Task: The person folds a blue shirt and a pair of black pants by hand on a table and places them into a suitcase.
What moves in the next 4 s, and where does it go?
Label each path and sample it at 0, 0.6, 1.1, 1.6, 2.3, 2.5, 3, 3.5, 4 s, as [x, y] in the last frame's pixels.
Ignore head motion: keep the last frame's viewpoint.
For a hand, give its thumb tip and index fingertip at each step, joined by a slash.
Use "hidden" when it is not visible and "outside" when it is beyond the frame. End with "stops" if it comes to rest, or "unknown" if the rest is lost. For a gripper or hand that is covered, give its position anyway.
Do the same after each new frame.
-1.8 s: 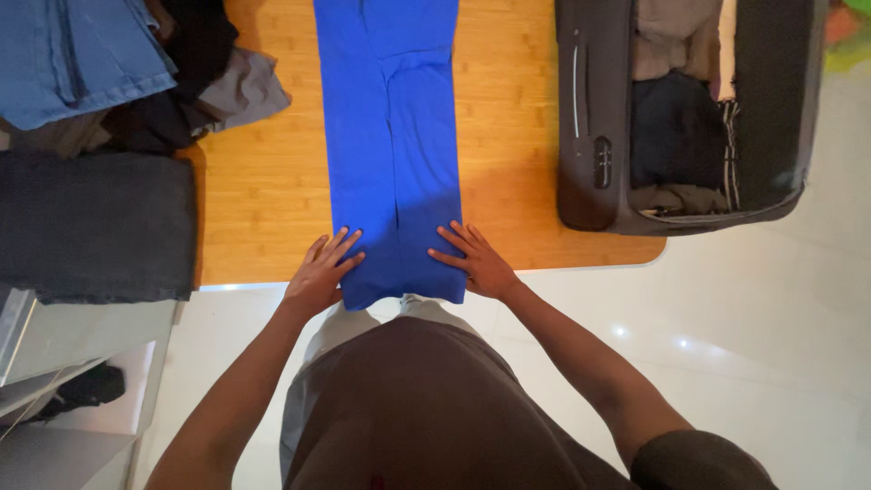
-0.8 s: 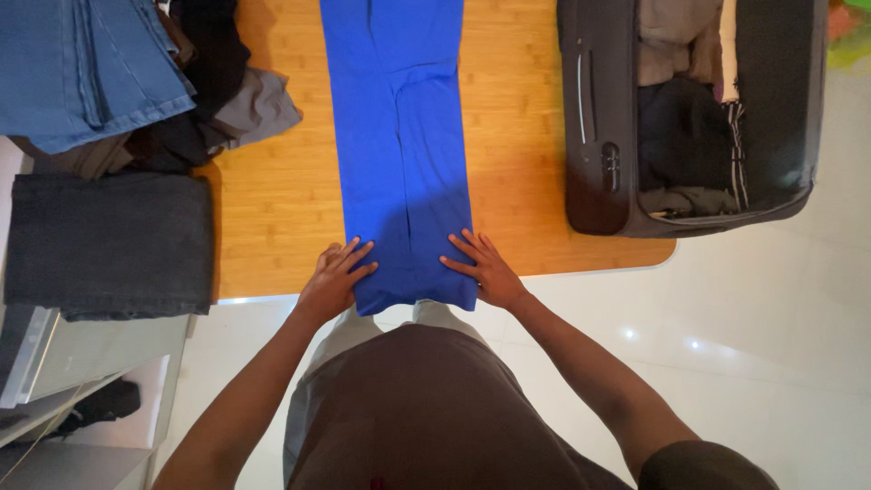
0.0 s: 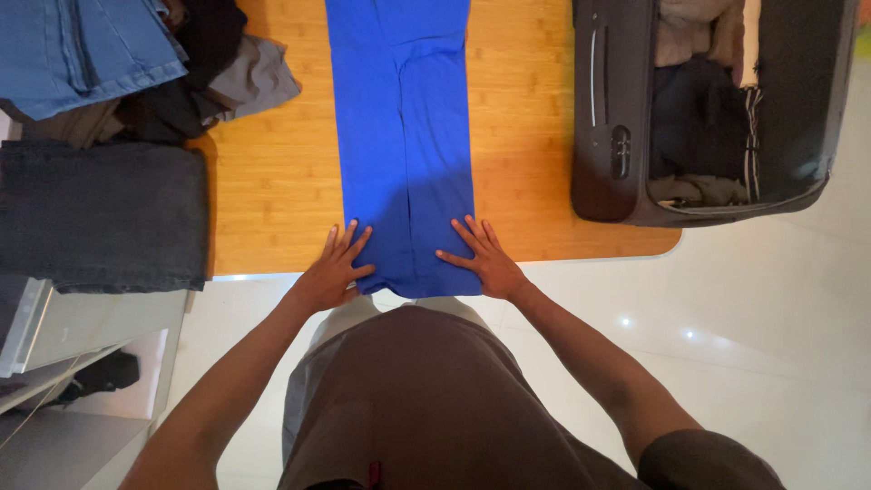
left hand: [360, 294]/[370, 272] [352, 292]/[372, 273] [374, 270]/[368, 251] [369, 252]/[362, 254] [389, 268]/[389, 247] [388, 266]/[389, 253] [394, 261]/[392, 249] [394, 253]/[390, 243] [394, 280]/[390, 260]
right hand: [463, 283]/[436, 256] [473, 282]/[454, 259] [456, 251]/[459, 241] [458, 236]/[457, 238] [442, 262]/[440, 226] [442, 259]/[444, 242] [432, 253]/[435, 251] stops

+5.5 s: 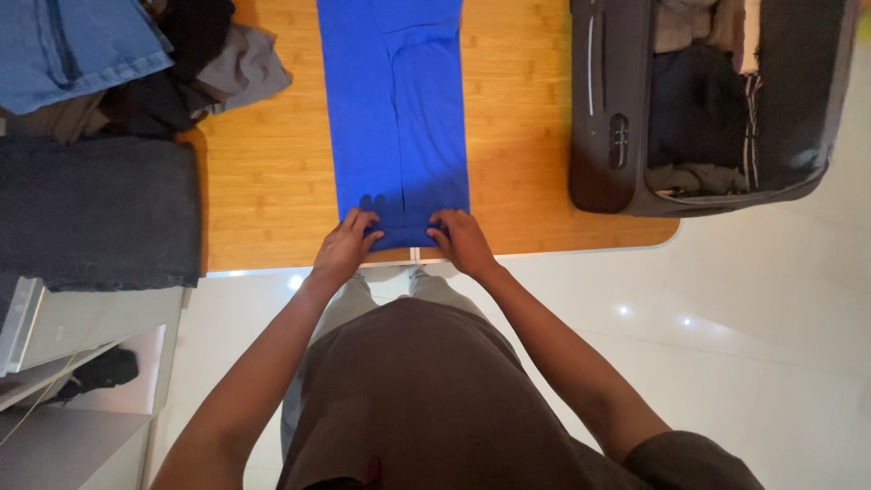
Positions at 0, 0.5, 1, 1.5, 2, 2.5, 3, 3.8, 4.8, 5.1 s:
blue shirt: [397, 120] [399, 120] [400, 114] [397, 111] [397, 112] [398, 110] [396, 105] [400, 86] stops
left hand: [381, 234]/[375, 220] [382, 257]/[379, 236] [379, 240]/[376, 227] [375, 228]/[371, 225] [373, 216]/[366, 215] [369, 212]/[359, 207] [375, 248]/[362, 224] [369, 229]/[359, 213] [367, 230]/[361, 209] [366, 221]/[360, 206]
right hand: [431, 231]/[433, 228] [431, 242]/[439, 231] [446, 238]/[444, 223] [447, 225]/[450, 220] [451, 219]/[457, 213] [452, 212]/[458, 212] [449, 212]/[461, 214] [460, 218]/[463, 211] [461, 202]/[467, 203] [463, 198]/[468, 198]

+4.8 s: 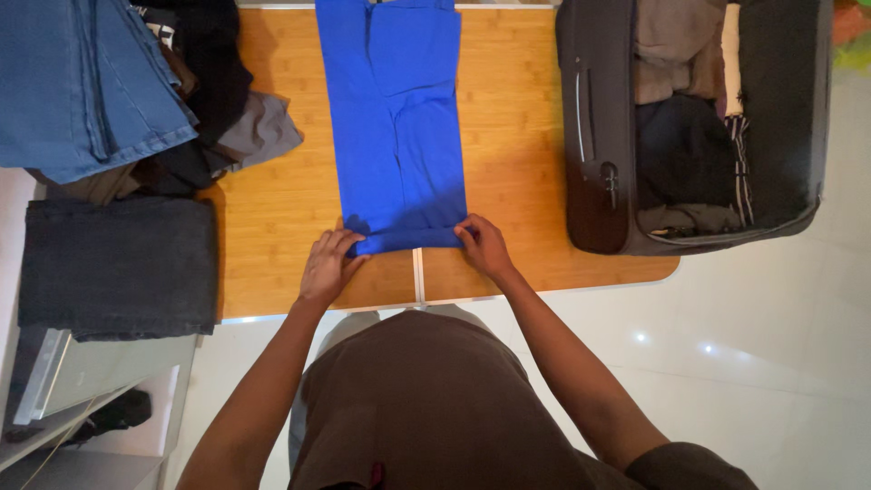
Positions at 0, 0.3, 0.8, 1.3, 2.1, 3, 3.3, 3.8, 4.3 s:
blue shirt: [397, 125] [396, 124] [387, 130] [388, 128] [391, 132] [387, 133] [387, 133] [391, 140] [392, 145]
left hand: [367, 259]/[360, 239] [366, 250]/[360, 236] [360, 240]/[355, 241] [379, 249]/[373, 232] [382, 252]/[371, 240] [384, 248]/[381, 233] [385, 259]/[382, 234] [387, 249]/[377, 234] [380, 258]/[382, 236]
right hand: [457, 230]/[462, 231] [458, 226]/[463, 225] [452, 229]/[462, 224] [432, 248]/[424, 231] [428, 242]/[430, 228] [423, 242]/[420, 232] [420, 253]/[421, 234] [425, 240]/[426, 228] [422, 241]/[425, 234]

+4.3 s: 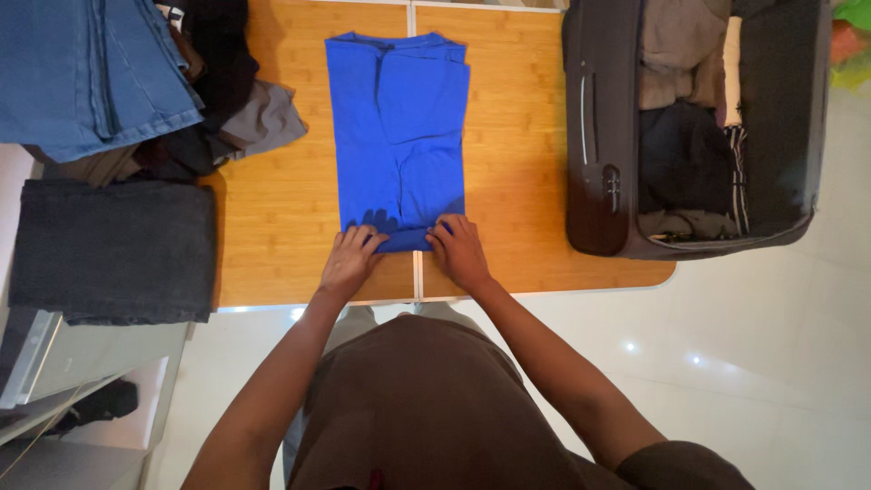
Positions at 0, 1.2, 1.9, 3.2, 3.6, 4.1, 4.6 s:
blue shirt: [400, 143] [402, 145] [400, 146] [396, 155] [400, 161] stops
right hand: [426, 240]/[430, 233] [429, 237]/[437, 225] [433, 244]/[437, 221] [432, 243]/[436, 223] [436, 250]/[434, 227] [438, 249]/[432, 229] [431, 244]/[435, 216]

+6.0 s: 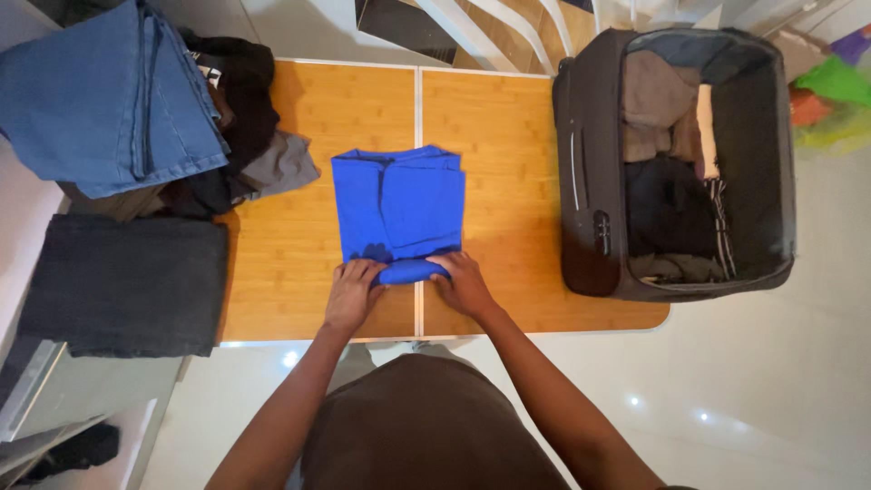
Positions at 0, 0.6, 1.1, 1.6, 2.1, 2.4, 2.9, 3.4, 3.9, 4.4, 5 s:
blue shirt: [400, 216] [408, 218] [413, 222] [409, 224] [408, 230] [408, 232] [407, 231] [410, 234] [405, 238] [409, 244] [409, 249]
right hand: [434, 276]/[428, 258] [431, 276]/[430, 258] [425, 287]/[434, 258] [420, 292]/[425, 256] [428, 283]/[425, 261] [425, 285]/[425, 264] [423, 281]/[429, 262] [423, 289]/[423, 262] [421, 284]/[420, 265] [419, 296]/[422, 266] [419, 301]/[423, 266]

